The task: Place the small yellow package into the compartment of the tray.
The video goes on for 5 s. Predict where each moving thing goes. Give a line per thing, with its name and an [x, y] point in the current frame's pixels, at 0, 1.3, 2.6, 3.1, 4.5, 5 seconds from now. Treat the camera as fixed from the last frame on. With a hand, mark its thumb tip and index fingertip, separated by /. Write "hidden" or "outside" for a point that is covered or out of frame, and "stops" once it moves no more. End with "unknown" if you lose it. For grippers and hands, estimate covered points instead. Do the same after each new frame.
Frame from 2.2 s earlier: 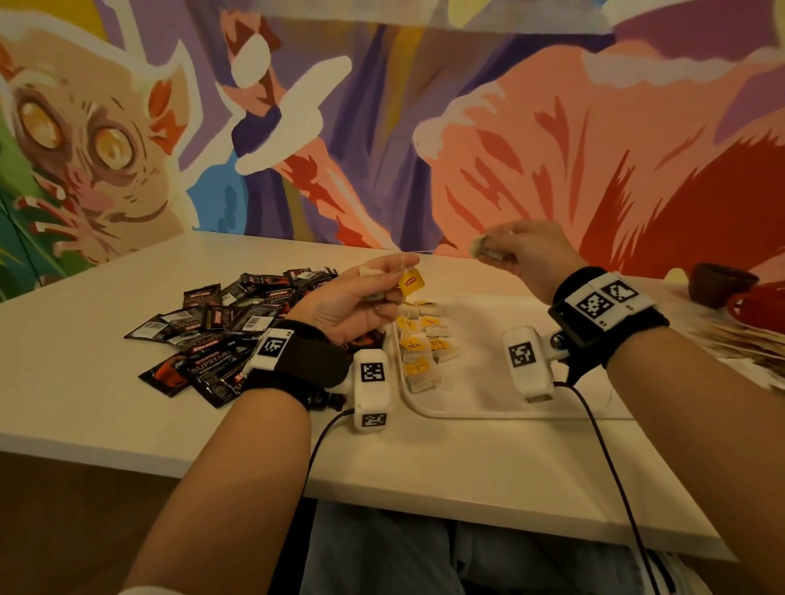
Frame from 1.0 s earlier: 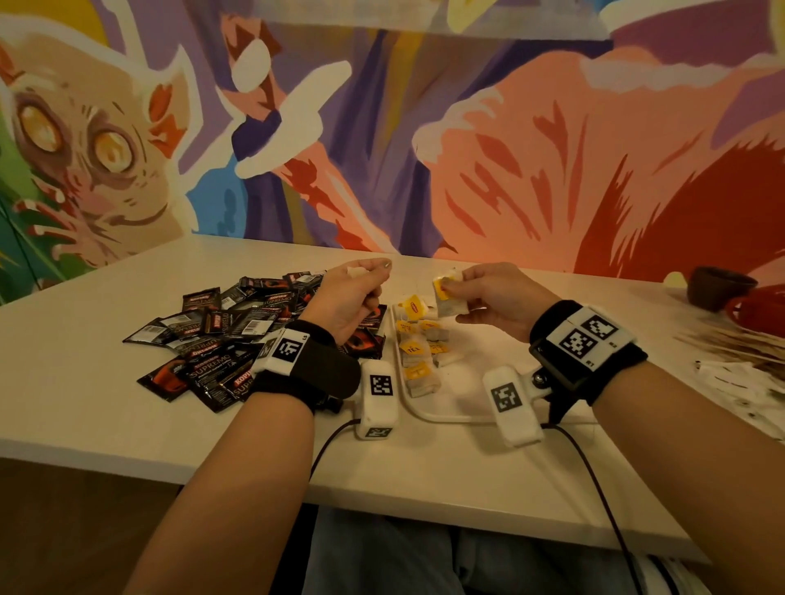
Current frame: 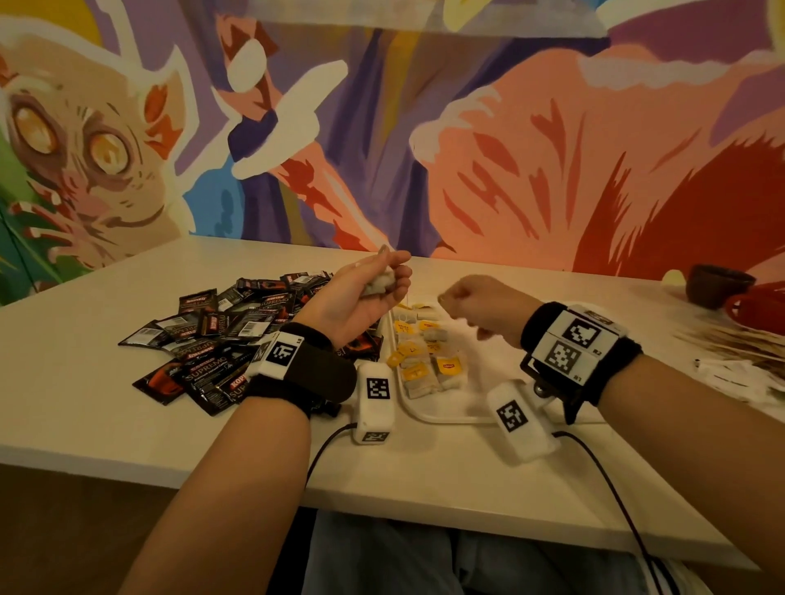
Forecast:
tea bag with yellow tag: hidden [491, 341] [472, 340] [470, 332] [487, 319] [484, 321]
tea bag with yellow tag: [379, 285] [381, 310] [376, 264] [386, 266] [399, 270] [397, 274]
left hand: [385, 248]/[409, 257] [398, 295]/[422, 302] [414, 294]/[391, 238] [420, 304]/[399, 238] [408, 322]/[424, 246] [407, 322]/[426, 257]
right hand: [435, 296]/[441, 305] [469, 260]/[454, 240] [456, 289]/[450, 272] [432, 292]/[436, 293] [483, 298]/[491, 302] [480, 284]/[477, 286]

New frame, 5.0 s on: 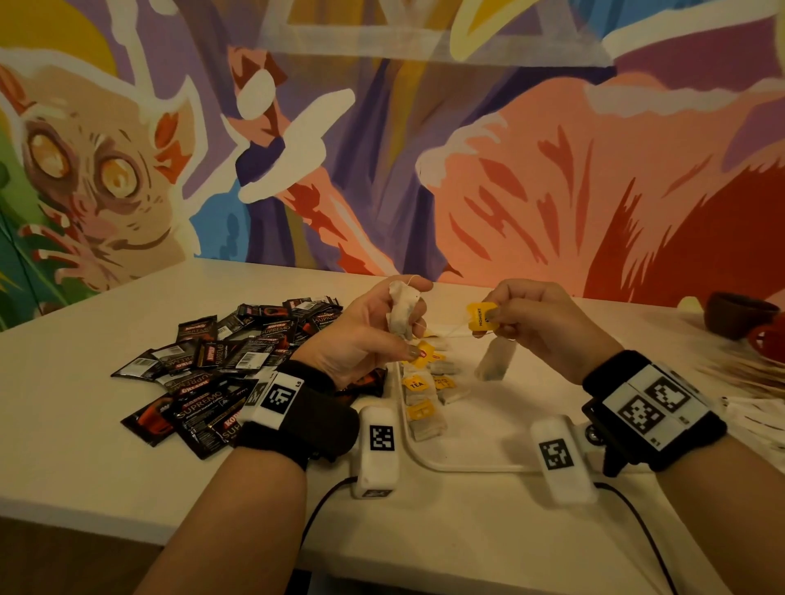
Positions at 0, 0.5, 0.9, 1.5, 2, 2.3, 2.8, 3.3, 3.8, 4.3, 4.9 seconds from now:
tea bag with yellow tag: [495, 359] [513, 357] [525, 367] [459, 302] [462, 301] [456, 298] [447, 293] [442, 293] [457, 293] [453, 304] [444, 315]
tea bag with yellow tag: [402, 308] [402, 300] [409, 302] [406, 313] [396, 314] [387, 349] [387, 364] hidden hidden hidden hidden
left hand: [413, 359]/[433, 289] [413, 340]/[428, 271] [417, 340]/[436, 280] [432, 349]/[422, 296] [419, 312]/[433, 296] [428, 311]/[448, 309] [442, 332]/[452, 313] [443, 316]/[442, 305] [437, 321]/[438, 326] [447, 331]/[445, 324] [442, 319]/[442, 316]
right hand: [490, 319]/[488, 322] [466, 334]/[466, 340] [466, 314]/[460, 318] [470, 304]/[466, 310] [475, 304]/[467, 305] [469, 300]/[462, 305] [465, 299]/[469, 317] [464, 295]/[473, 322] [477, 298]/[484, 316] [474, 304]/[476, 317] [459, 305]/[444, 292]

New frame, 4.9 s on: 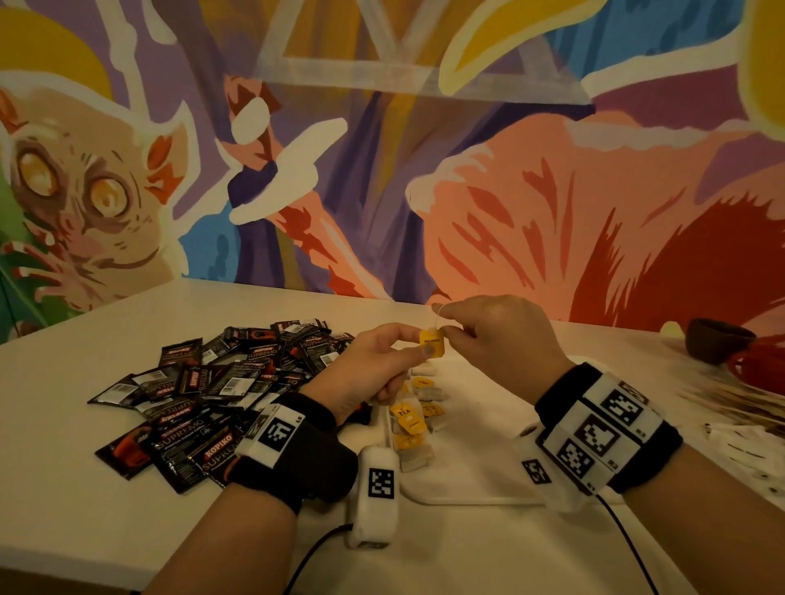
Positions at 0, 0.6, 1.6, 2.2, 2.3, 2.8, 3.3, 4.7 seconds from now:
tea bag with yellow tag: [432, 342] [489, 389] [404, 351] [409, 359] [411, 359] [404, 356] [438, 384] [445, 441]
tea bag with yellow tag: hidden hidden hidden hidden hidden hidden [369, 382] [383, 365]
left hand: [429, 347]/[430, 343] [374, 291]/[392, 305] [409, 337]/[407, 340] [402, 338]/[417, 341] [403, 339]/[418, 339] [405, 351]/[398, 321] [403, 326]/[411, 336] [394, 315]/[422, 320]
right hand: [446, 333]/[432, 320] [466, 327]/[446, 317] [473, 307]/[457, 295] [486, 328]/[480, 324] [473, 341]/[458, 329] [407, 361]/[398, 333] [438, 374]/[442, 371] [418, 348]/[401, 375]

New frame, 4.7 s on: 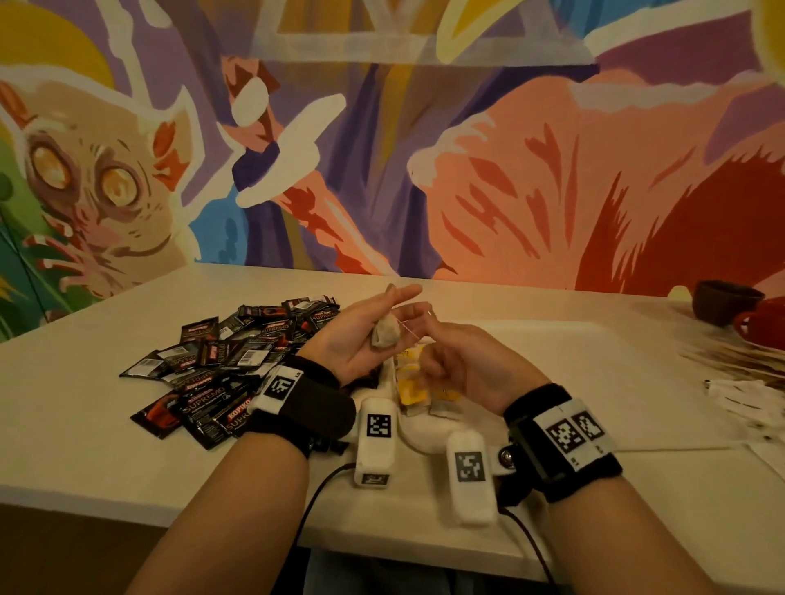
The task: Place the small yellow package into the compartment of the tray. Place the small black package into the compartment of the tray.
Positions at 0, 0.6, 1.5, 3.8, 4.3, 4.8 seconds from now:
tea bag with yellow tag: [386, 331] [409, 345] [414, 332] hidden hidden hidden
bunch of black sachets: hidden hidden hidden [291, 388] [293, 324] [340, 294]
left hand: [396, 284]/[422, 288] [424, 338]/[441, 339] [423, 318]/[422, 312] unknown
right hand: [419, 313]/[404, 339] [492, 303]/[479, 287] [429, 336]/[433, 310] [294, 379]/[302, 386] [297, 327]/[309, 301] [353, 292]/[377, 271]

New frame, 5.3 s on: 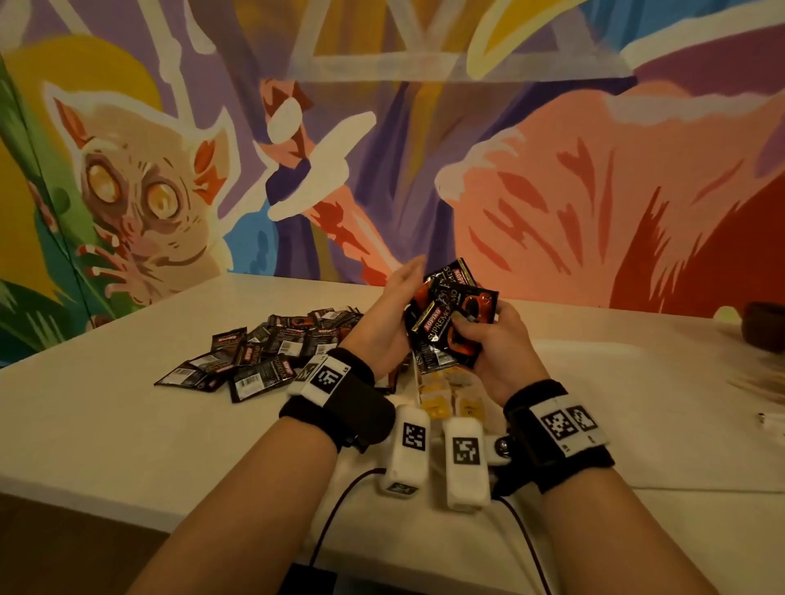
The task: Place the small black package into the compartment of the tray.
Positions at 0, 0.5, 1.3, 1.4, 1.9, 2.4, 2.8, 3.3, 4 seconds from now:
bunch of black sachets: [449, 314] [454, 321] [431, 335] [429, 334] [420, 333] [425, 327] [432, 326] [428, 319] [430, 318]
left hand: [426, 271]/[433, 263] [433, 329]/[427, 293] [431, 306]/[449, 315] [431, 309]/[442, 313] [426, 319]/[424, 307] [420, 326]/[419, 305] [408, 316]/[419, 302] [417, 307]/[416, 289] [400, 292]/[415, 291]
right hand: [451, 316]/[464, 295] [460, 314]/[456, 299] [464, 327]/[462, 323] [469, 325]/[468, 323] [446, 329]/[435, 327] [463, 331]/[456, 324] [460, 333]/[452, 325] [455, 332]/[446, 315] [454, 329]/[446, 316]

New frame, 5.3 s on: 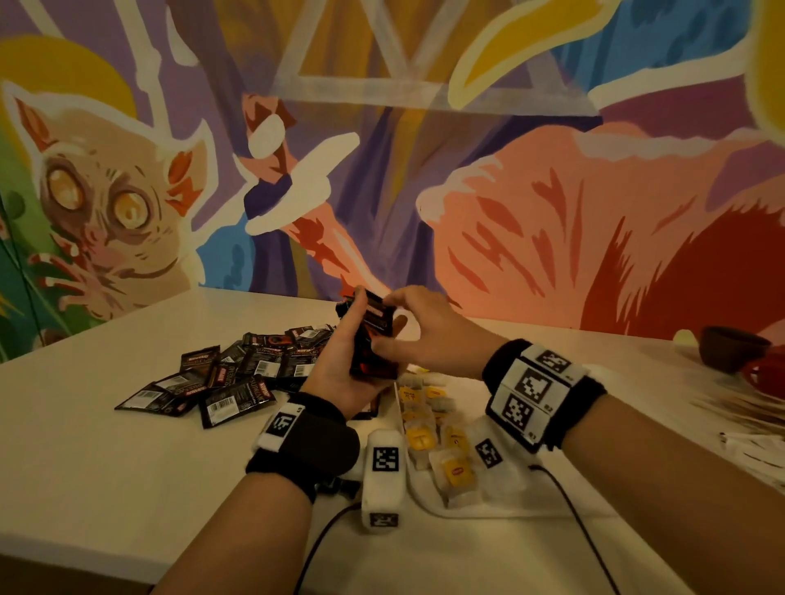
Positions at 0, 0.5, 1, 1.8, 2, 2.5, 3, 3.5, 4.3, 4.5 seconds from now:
bunch of black sachets: [370, 334] [392, 342] [394, 335] [375, 337] [377, 340] [381, 339] [388, 342] [392, 341] [391, 351] [403, 350]
black coffee sachet: hidden hidden [407, 350] [496, 370] [489, 394] [465, 383] stops
black coffee sachet: hidden hidden hidden [382, 340] [383, 341] [388, 341] [395, 341] [412, 341] [499, 382] [501, 384]
left hand: [366, 293]/[394, 298] [393, 303]/[421, 310] [405, 331]/[419, 320] [398, 321]/[400, 319] [396, 313]/[405, 324] [388, 309]/[407, 327] [398, 322]/[412, 332] [409, 341]/[403, 331] [396, 342]/[410, 340] [410, 347]/[424, 344]
right hand: [370, 342]/[379, 303] [389, 387]/[370, 297] [392, 391]/[378, 278] [502, 362]/[510, 364] [510, 364]/[492, 357] [484, 388]/[458, 382] [488, 387]/[455, 380] [432, 322]/[429, 343] [520, 387]/[518, 384] [520, 375]/[523, 377]

